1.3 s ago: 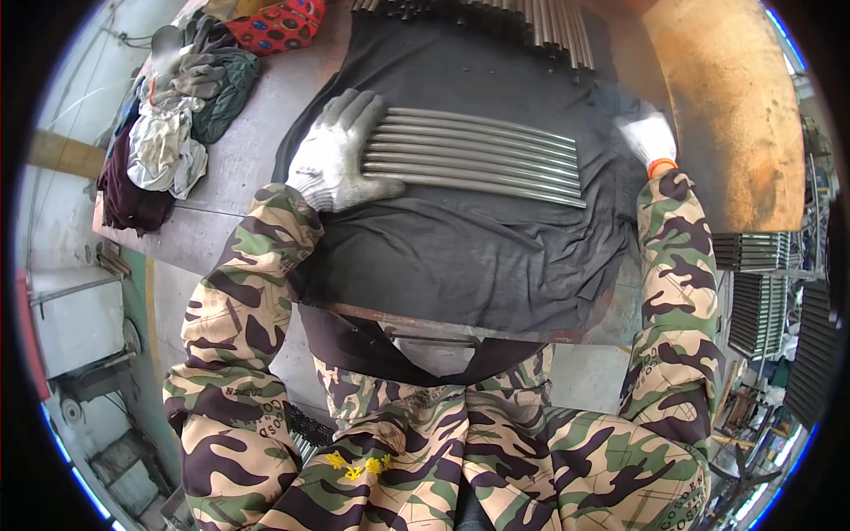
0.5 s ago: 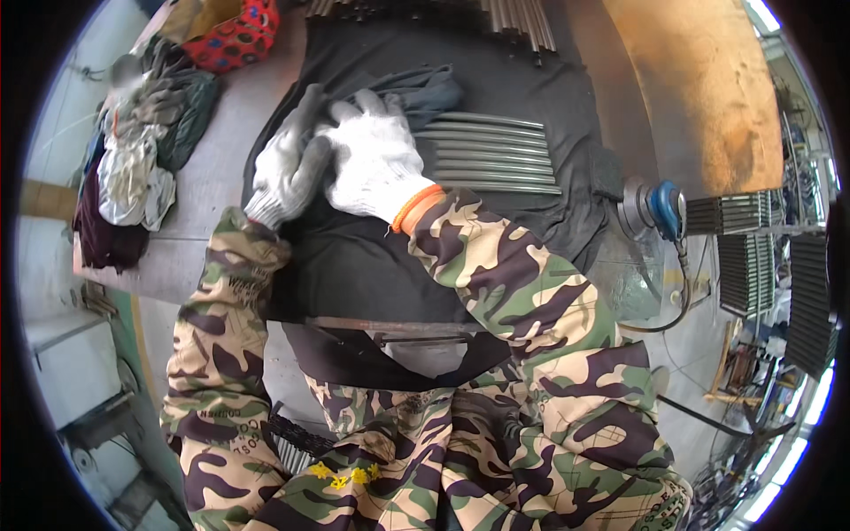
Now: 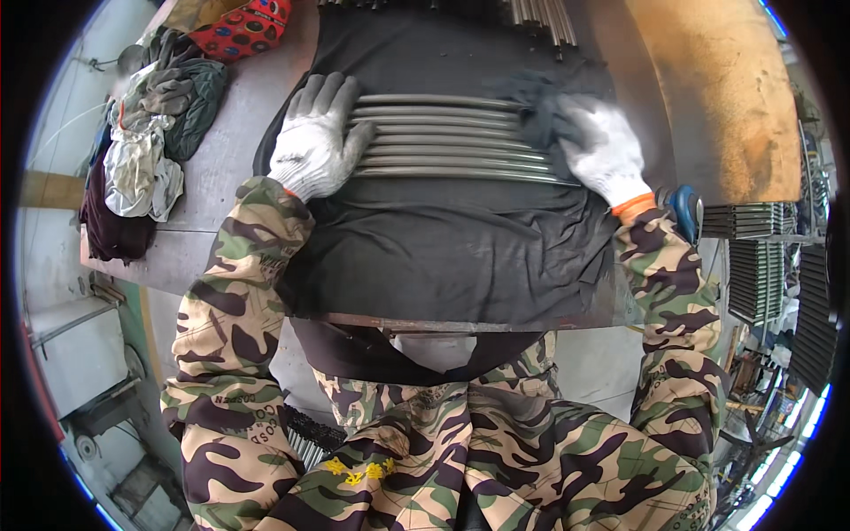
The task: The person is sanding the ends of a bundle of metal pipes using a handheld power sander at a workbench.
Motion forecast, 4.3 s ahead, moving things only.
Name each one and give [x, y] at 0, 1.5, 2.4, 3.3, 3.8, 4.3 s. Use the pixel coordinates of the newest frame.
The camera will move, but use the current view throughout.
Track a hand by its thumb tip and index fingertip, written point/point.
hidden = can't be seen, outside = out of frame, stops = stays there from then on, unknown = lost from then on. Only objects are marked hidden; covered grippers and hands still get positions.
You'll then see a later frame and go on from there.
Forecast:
bundle of metal pipes: [438, 135] [460, 144] [435, 150] [438, 137] [428, 144] [443, 151]
dark blue-grey rag: [545, 117] [598, 93] [486, 110] [608, 107] stops
left hand: [367, 126]/[351, 81] [367, 141]/[363, 86] [354, 149]/[351, 89] [346, 177]/[348, 90] [345, 179]/[338, 113] [368, 180]/[356, 146]
right hand: [565, 137]/[560, 98] [615, 112]/[621, 87] [509, 137]/[505, 103] [530, 179]/[522, 102] [513, 179]/[505, 114] [524, 168]/[514, 142]

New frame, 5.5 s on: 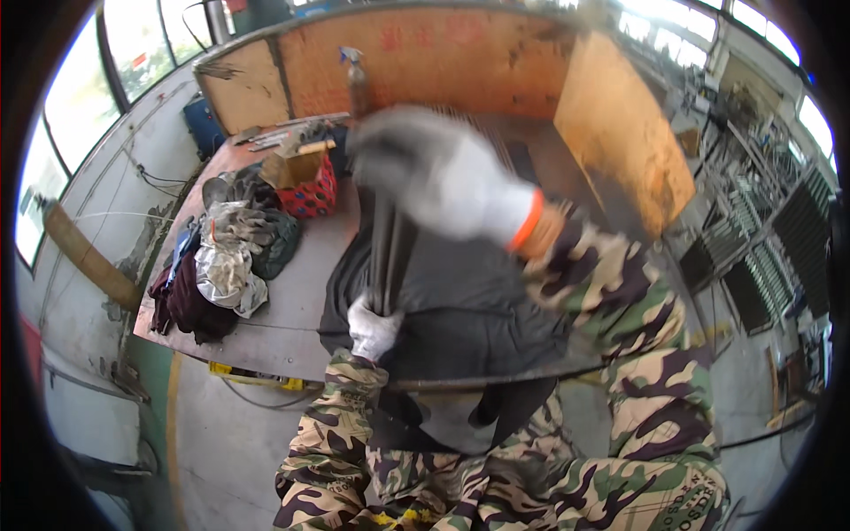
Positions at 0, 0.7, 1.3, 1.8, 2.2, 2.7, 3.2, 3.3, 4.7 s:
bundle of metal pipes: [389, 252] [366, 222] [500, 296] [502, 312] [386, 433] outside outside outside outside
dark blue-grey rag: hidden [592, 199] [555, 229] [535, 290] [545, 246] hidden hidden hidden hidden
left hand: [401, 305]/[390, 298] [416, 327]/[411, 316] [497, 388]/[492, 370] [482, 410]/[501, 392] [442, 511]/[431, 490] outside [395, 516]/[394, 516] outside [354, 525]/[376, 529]
right hand: [366, 171]/[362, 153] [596, 188]/[594, 174] [539, 225]/[562, 191] [536, 269]/[522, 256] [562, 211]/[553, 209] [506, 277]/[505, 275] [535, 216]/[542, 213] [548, 213]/[557, 209] [611, 179]/[627, 174]

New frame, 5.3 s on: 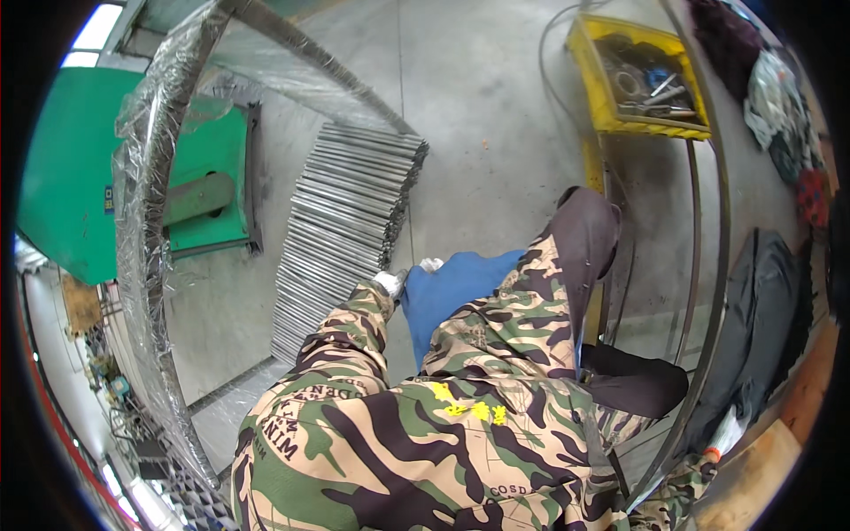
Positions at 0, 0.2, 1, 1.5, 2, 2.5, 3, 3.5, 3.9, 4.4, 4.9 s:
dark blue-grey rag: hidden [738, 392] [751, 409] hidden hidden hidden hidden hidden hidden hidden [735, 416]
bundle of metal pipes: hidden hidden hidden hidden [785, 332] [788, 333] [781, 340] [782, 338] [783, 338] [781, 353] [785, 388]
large black cloth: [757, 332] [757, 332] [732, 341] [721, 299] stops
left hand: [406, 272]/[399, 289] [407, 251]/[395, 263] [686, 196]/[704, 181] [702, 216]/[727, 197] [697, 214]/[725, 195] [699, 218]/[724, 198] [698, 215]/[725, 196] [699, 212]/[727, 194] [699, 212]/[725, 192] [697, 215]/[725, 196] [698, 219]/[725, 200]
right hand: [737, 406]/[745, 396] [736, 403]/[744, 396] [747, 415]/[765, 418] [773, 343]/[778, 351] [780, 324]/[777, 325] [781, 326]/[777, 327] [769, 346]/[768, 345] [768, 347]/[766, 346] [770, 341]/[767, 345] [766, 360]/[763, 360] [778, 390]/[776, 391]

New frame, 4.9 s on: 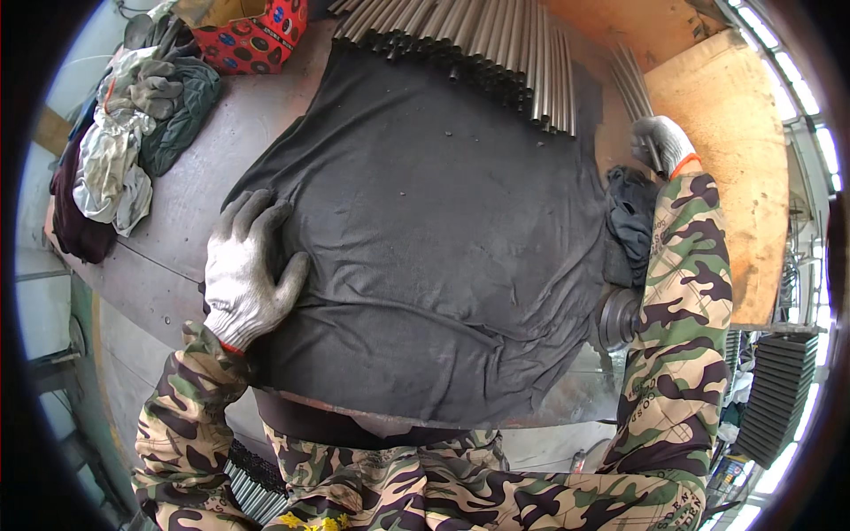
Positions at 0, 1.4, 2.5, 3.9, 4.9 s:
bundle of metal pipes: [639, 109] [441, 217] [601, 206] [429, 209] [447, 255]
large black cloth: [432, 239] [432, 239] [420, 244] [434, 270] [434, 270]
left hand: [291, 260]/[277, 205] [500, 294]/[487, 263] [289, 355]/[261, 281] [558, 271]/[527, 177] [376, 218]/[372, 191]
right hand: [636, 124]/[635, 127] [402, 301]/[404, 250] [562, 306]/[568, 288] [474, 284]/[486, 241] [532, 284]/[541, 232]

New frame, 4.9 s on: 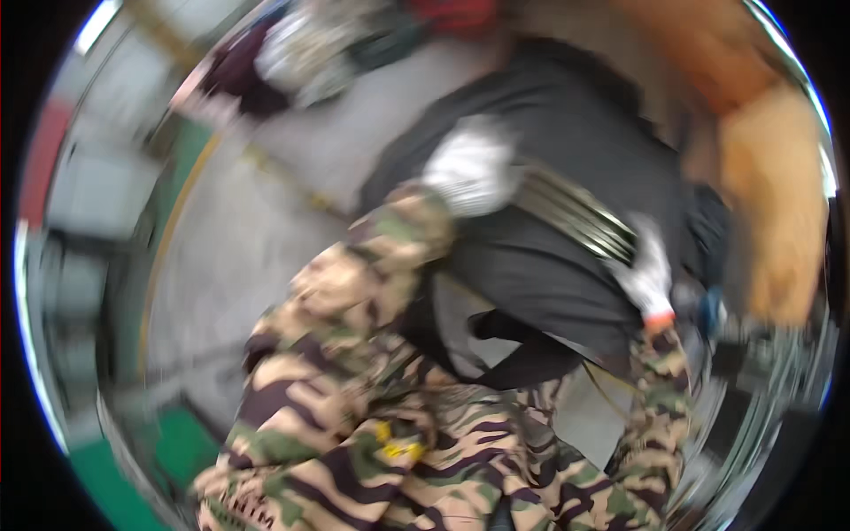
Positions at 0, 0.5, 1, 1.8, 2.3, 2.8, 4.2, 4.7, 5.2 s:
bundle of metal pipes: [558, 207] [596, 197] [566, 215] [550, 196] [551, 200] [552, 186] [544, 186] [552, 187] [551, 187]
blue power sander: [703, 308] [703, 308] [703, 308] [703, 308] [703, 308] [720, 301] [630, 219] [629, 221] [627, 226]
left hand: [514, 163]/[515, 143] [546, 157]/[534, 126] [517, 186]/[514, 146] [490, 197]/[499, 125] [491, 199]/[496, 127] [555, 193]/[551, 134] [551, 180]/[545, 125] stops
right hand: [614, 259]/[629, 216] [649, 230]/[655, 204] [663, 253]/[670, 223] [592, 235]/[621, 201] [689, 270]/[716, 251] [721, 291]/[736, 279] [633, 214]/[648, 192] [637, 208]/[650, 194] [635, 214]/[649, 196]

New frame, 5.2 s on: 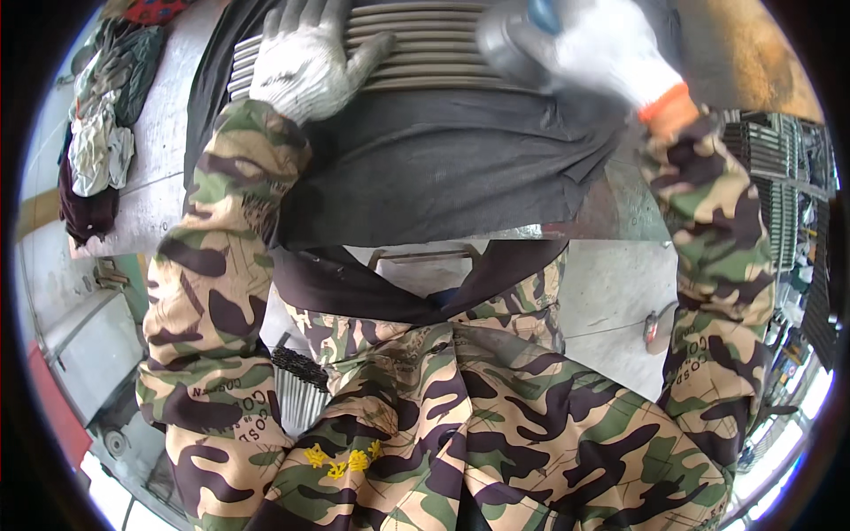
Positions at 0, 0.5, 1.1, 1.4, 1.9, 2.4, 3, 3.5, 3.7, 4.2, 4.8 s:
bundle of metal pipes: [398, 45] [400, 48] [428, 49] [398, 52] [389, 49] [396, 64] [404, 54] [401, 49] [394, 41] [424, 42] [417, 43]
blue power sander: [522, 35] [487, 14] [551, 5] [543, 22] [519, 34] [527, 24] [538, 23] [516, 54] [491, 38] [447, 25] [414, 58]
left hand: [383, 41]/outside [391, 36]/outside [381, 35]/outside [364, 44]/[331, 1] [369, 40]/[333, 1] [374, 54]/[335, 12] [391, 38]/outside [393, 25]/outside [388, 13]/outside [406, 10]/outside [401, 15]/outside
right hand: [526, 14]/outside outside [500, 5]/outside [485, 16]/[487, 4] [475, 32]/[477, 13] [495, 25]/[492, 7] [533, 24]/outside [518, 39]/[520, 6] [509, 31]/outside [502, 4]/outside [488, 22]/outside

